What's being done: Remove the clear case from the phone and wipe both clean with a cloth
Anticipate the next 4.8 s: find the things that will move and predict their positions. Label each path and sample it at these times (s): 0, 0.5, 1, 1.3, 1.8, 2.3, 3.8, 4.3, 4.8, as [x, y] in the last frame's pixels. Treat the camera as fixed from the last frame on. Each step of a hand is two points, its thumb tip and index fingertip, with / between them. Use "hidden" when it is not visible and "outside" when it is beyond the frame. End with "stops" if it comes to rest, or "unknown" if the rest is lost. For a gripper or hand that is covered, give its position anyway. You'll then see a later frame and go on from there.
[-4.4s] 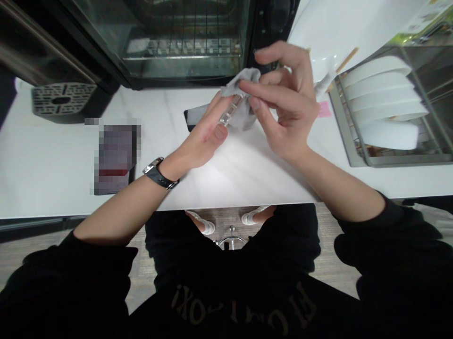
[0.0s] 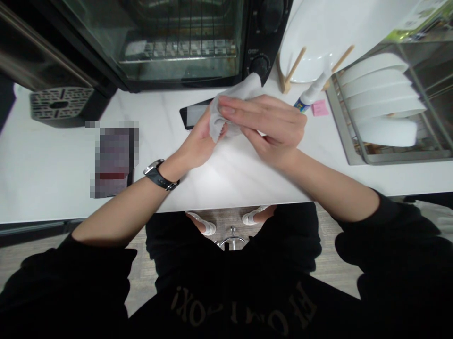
clear phone case: [225, 130] [225, 124] [226, 118] [226, 115] [227, 132] hidden hidden hidden hidden
gray cleaning cloth: [232, 104] [229, 105] [231, 106] [235, 102] [233, 104] [231, 105] [230, 103] [231, 108] [229, 116]
right hand: [240, 125]/[216, 112] [249, 113]/[226, 98] [246, 115]/[223, 99] [253, 104]/[230, 88] [240, 131]/[214, 119] [250, 105]/[225, 92] [246, 124]/[219, 115] [251, 109]/[223, 95] [250, 115]/[217, 105]

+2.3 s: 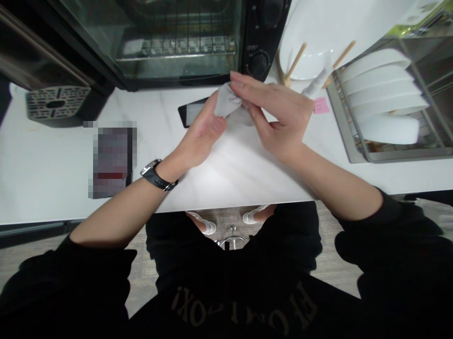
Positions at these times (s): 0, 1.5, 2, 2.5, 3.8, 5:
gray cleaning cloth: [230, 103] [229, 100] [230, 105] [228, 114] [229, 104] [237, 107]
right hand: [249, 102]/[224, 90] [245, 122]/[217, 112] [251, 106]/[222, 92] [249, 113]/[216, 103] [242, 101]/[227, 99] [233, 104]/[235, 103]

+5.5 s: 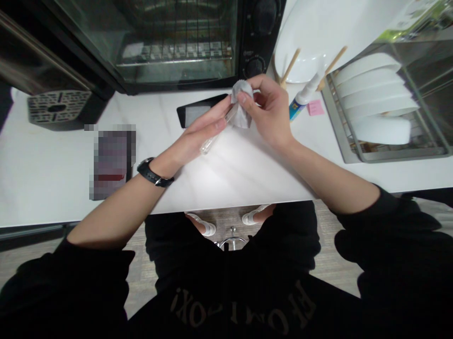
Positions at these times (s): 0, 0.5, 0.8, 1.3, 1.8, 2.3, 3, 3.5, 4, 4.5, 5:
clear phone case: [220, 129] [232, 115] [228, 115] [231, 104] [229, 115] [232, 101] [224, 115] [231, 103] [228, 115] [229, 106] [228, 114]
gray cleaning cloth: [241, 103] [253, 86] [244, 98] [205, 131] [245, 92] [207, 129] [238, 107] [214, 127] [245, 100] [209, 134] [247, 101]
left hand: [225, 129]/[243, 101] [224, 145]/[236, 105] [224, 142]/[233, 103] [232, 134]/[233, 119] [219, 145]/[235, 110] [235, 135]/[226, 132] [225, 143]/[236, 109] [232, 137]/[237, 120] [220, 144]/[235, 109] [228, 138]/[230, 103] [219, 145]/[235, 109]
right hand: [239, 94]/[237, 97] [255, 76]/[246, 82] [245, 89]/[236, 96] [212, 142]/[198, 140] [248, 89]/[232, 85] [216, 135]/[201, 136] [237, 104]/[226, 90] [224, 134]/[207, 131] [244, 91]/[237, 80] [222, 144]/[202, 138] [251, 93]/[243, 88]

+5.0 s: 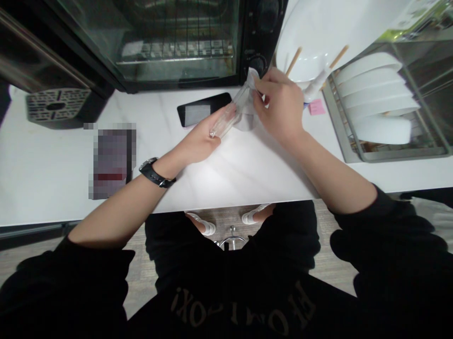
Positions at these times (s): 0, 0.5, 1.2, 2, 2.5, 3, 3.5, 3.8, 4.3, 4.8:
clear phone case: [229, 113] [225, 117] [222, 116] [231, 105] [228, 113] [233, 101] [223, 118] [227, 113] [233, 99] [223, 117]
gray cleaning cloth: [248, 100] [233, 111] [236, 111] [210, 135] [243, 100] [217, 126] [230, 121] [241, 105] [222, 123] [235, 112]
left hand: [220, 144]/[236, 108] [227, 142]/[238, 111] [230, 141]/[239, 110] [230, 135]/[234, 107] [224, 143]/[237, 107] [235, 135]/[242, 113] [233, 138]/[241, 113] [223, 143]/[235, 107] [231, 137]/[240, 117] [229, 140]/[239, 110]
right hand: [252, 92]/[244, 87] [234, 112]/[220, 98] [241, 107]/[229, 86] [224, 142]/[203, 136] [249, 102]/[239, 80] [226, 132]/[205, 122] [232, 118]/[215, 106] [250, 103]/[239, 76] [227, 125]/[209, 111] [242, 110]/[225, 95]

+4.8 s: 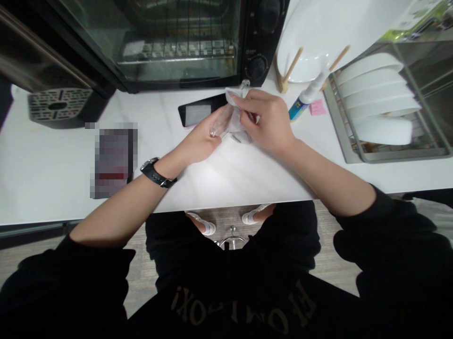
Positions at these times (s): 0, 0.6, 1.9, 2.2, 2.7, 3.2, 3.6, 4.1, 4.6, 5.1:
clear phone case: [224, 117] [223, 117] [228, 113] [235, 98] [237, 97] [228, 114] [234, 105] [226, 115] [236, 99] [223, 119]
gray cleaning cloth: [236, 112] [234, 113] [243, 104] [227, 124] [230, 124] [245, 103] [217, 130] [239, 112] [225, 125] [233, 119]
right hand: [243, 110]/[226, 95] [238, 113]/[225, 94] [251, 100]/[244, 72] [229, 125]/[211, 111] [234, 120]/[217, 116] [252, 101]/[245, 74] [225, 139]/[205, 133] [245, 106]/[231, 87] [230, 126]/[210, 111] [238, 115]/[220, 104]

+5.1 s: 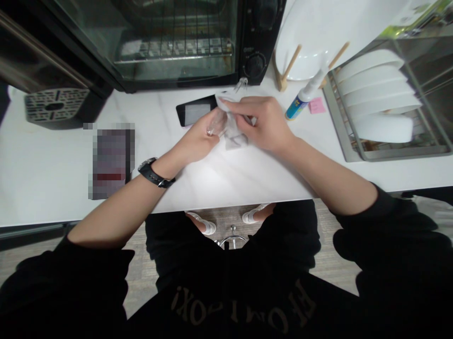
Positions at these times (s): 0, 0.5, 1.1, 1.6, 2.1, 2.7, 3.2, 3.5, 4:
clear phone case: [221, 119] [222, 116] [236, 94] [226, 113] [233, 102] [209, 108] [206, 109] [219, 127] [235, 101]
gray cleaning cloth: [231, 119] [236, 111] [228, 121] [242, 103] [218, 125] [231, 118] [246, 93] [241, 111] [214, 121]
left hand: [226, 139]/[238, 111] [225, 142]/[239, 109] [229, 137]/[237, 118] [218, 144]/[235, 108] [233, 133]/[232, 113] [210, 112]/[211, 94] [208, 114]/[216, 67] [227, 134]/[233, 99] [238, 137]/[239, 102]
right hand: [236, 114]/[218, 103] [239, 108]/[225, 87] [232, 120]/[212, 107] [252, 101]/[240, 72] [224, 134]/[204, 124] [233, 101]/[223, 99] [252, 77]/[236, 83] [249, 103]/[226, 96] [224, 139]/[204, 139]

